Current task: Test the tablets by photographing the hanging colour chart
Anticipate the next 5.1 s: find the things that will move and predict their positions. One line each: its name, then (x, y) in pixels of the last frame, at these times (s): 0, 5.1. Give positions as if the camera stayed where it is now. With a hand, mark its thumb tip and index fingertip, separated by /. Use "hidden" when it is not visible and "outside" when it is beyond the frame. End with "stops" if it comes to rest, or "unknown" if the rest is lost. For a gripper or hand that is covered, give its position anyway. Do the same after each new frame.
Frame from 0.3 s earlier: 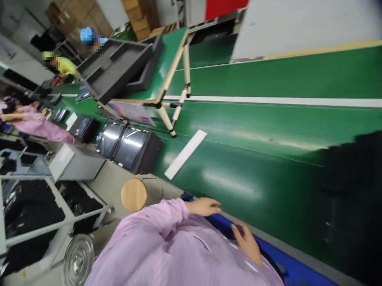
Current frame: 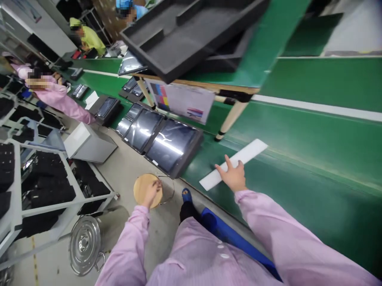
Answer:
black foam tray: (128, 121) (131, 113)
left hand: (160, 178)/(160, 177) (155, 102)/(155, 99)

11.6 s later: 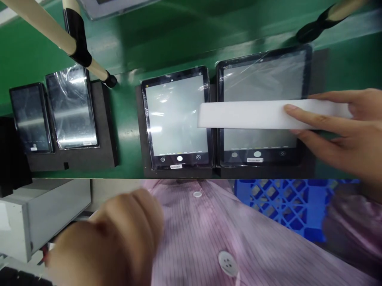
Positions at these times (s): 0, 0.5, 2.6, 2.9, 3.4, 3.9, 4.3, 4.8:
white foam strip: (281, 114) (275, 117) outside stops
black tablet in film: (177, 121) (177, 121) (170, 121) (165, 114) (171, 120) (175, 86) (192, 79) (193, 76)
black tablet in film: (263, 107) (263, 107) (257, 108) (258, 112) (316, 136) stops
right hand: (290, 125)/(288, 110) (293, 126)/(284, 113) (281, 145)/(331, 109) (304, 139)/(351, 108) (206, 153)/(205, 129) unknown

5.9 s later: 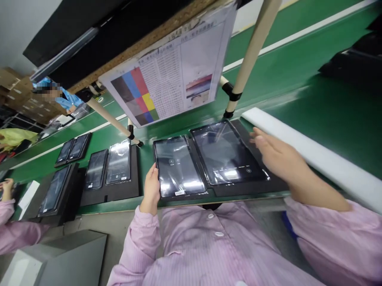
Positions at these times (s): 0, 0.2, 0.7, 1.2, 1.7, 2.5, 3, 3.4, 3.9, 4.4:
black tablet in film: (227, 153) (227, 153) (254, 149) (170, 159) (165, 152) (176, 163) (238, 151) (238, 154) (234, 153) (234, 153)
left hand: (155, 165)/(154, 160) (179, 165)/(174, 153) (234, 168)/(216, 150) (178, 190)/(139, 171) (176, 187)/(135, 171) (144, 176)/(149, 162) (196, 159)/(196, 151) (218, 181)/(210, 159) (176, 172)/(174, 164) (187, 174)/(187, 166)
right hand: (260, 139)/(256, 132) (263, 144)/(260, 137) (272, 131)/(269, 120) (217, 156)/(197, 143) (202, 148)/(178, 152) (228, 159)/(204, 119) (299, 116)/(260, 102) (256, 137)/(247, 123) (257, 155)/(240, 147) (263, 155)/(252, 154)

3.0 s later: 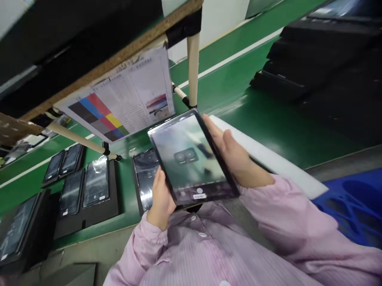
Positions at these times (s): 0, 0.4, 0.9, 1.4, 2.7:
left hand: (162, 170)/(164, 161) (183, 187)/(176, 167) (152, 183)/(149, 175) (161, 184)/(161, 175) (63, 207)/(61, 207)
right hand: (221, 129)/(202, 117) (208, 143)/(203, 131) (209, 159)/(199, 153) (216, 157)/(210, 157) (103, 181)/(110, 168)

